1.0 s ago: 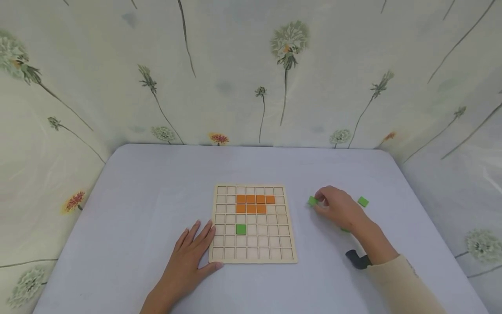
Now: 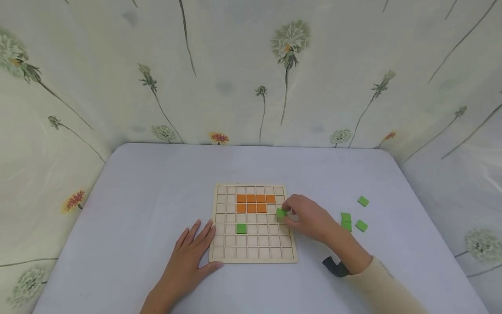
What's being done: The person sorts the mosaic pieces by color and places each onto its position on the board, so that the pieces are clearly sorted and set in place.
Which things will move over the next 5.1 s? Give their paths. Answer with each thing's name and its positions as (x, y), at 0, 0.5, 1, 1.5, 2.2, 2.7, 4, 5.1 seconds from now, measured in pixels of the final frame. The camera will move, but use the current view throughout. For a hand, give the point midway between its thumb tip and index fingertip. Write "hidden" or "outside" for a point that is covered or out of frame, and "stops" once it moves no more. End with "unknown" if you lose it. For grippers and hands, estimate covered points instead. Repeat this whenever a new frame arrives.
green square tile: (281, 214) (266, 219) (254, 225) stops
right hand: (291, 214) (277, 219) (265, 224) (265, 226) (264, 226) (274, 221) (334, 216) (355, 223)

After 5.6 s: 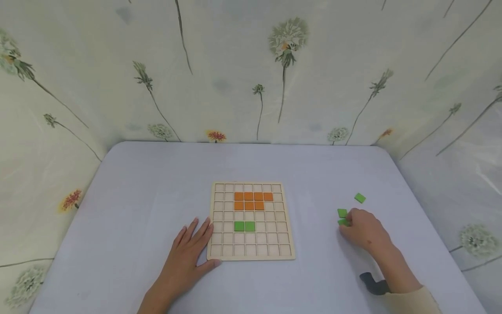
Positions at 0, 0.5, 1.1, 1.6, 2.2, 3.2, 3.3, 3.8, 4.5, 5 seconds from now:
green square tile: (344, 222) (340, 223) (322, 222) (306, 220) (279, 220) (262, 225) stops
right hand: (353, 222) (349, 225) (332, 220) (315, 218) (287, 219) (272, 223) (272, 223) (273, 223) (275, 222) (287, 217)

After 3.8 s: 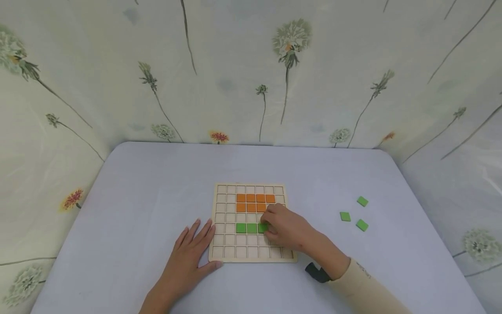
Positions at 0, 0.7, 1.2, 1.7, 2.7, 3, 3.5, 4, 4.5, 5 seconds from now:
right hand: (274, 225) (277, 225) (288, 219) (307, 214) (344, 213) (349, 215) (353, 216) stops

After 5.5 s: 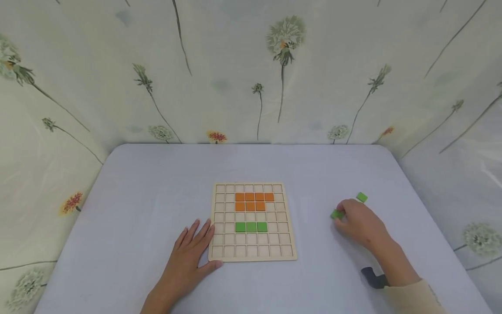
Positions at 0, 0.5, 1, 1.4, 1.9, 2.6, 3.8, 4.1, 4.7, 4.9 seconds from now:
green square tile: (336, 215) (324, 215) (311, 217) (298, 223) (286, 229) (266, 232) (242, 238) stops
right hand: (344, 215) (332, 215) (319, 217) (307, 222) (294, 228) (275, 231) (252, 235) (251, 235) (252, 237) (257, 233)

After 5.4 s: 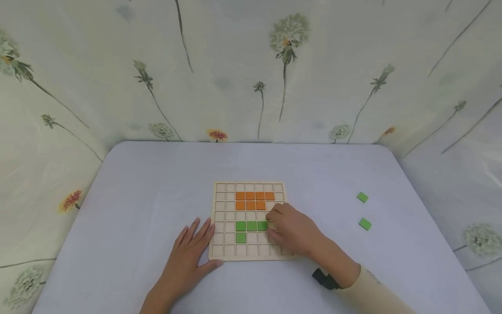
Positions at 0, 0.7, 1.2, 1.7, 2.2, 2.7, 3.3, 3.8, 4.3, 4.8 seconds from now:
green square tile: (365, 224) (365, 224) (365, 224) (365, 224) (365, 224) (365, 225) (362, 226) (348, 225) (332, 221) (314, 223)
right hand: (277, 223) (308, 216) (330, 216) (352, 215) (369, 221) (372, 224) (370, 225) (356, 225) (340, 221) (323, 222)

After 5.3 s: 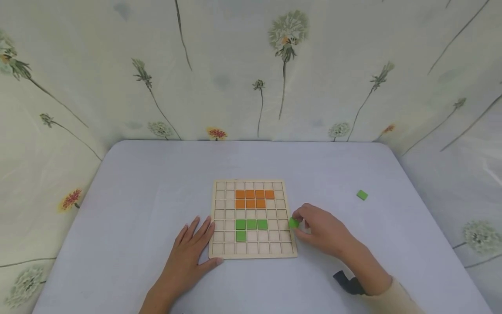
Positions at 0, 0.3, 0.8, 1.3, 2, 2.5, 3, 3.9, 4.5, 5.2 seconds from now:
green square tile: (294, 223) (282, 226) (264, 231) (254, 235) stops
right hand: (303, 223) (291, 226) (273, 231) (265, 233) (263, 232) (265, 231) (283, 217) (350, 194) (371, 192) (370, 195)

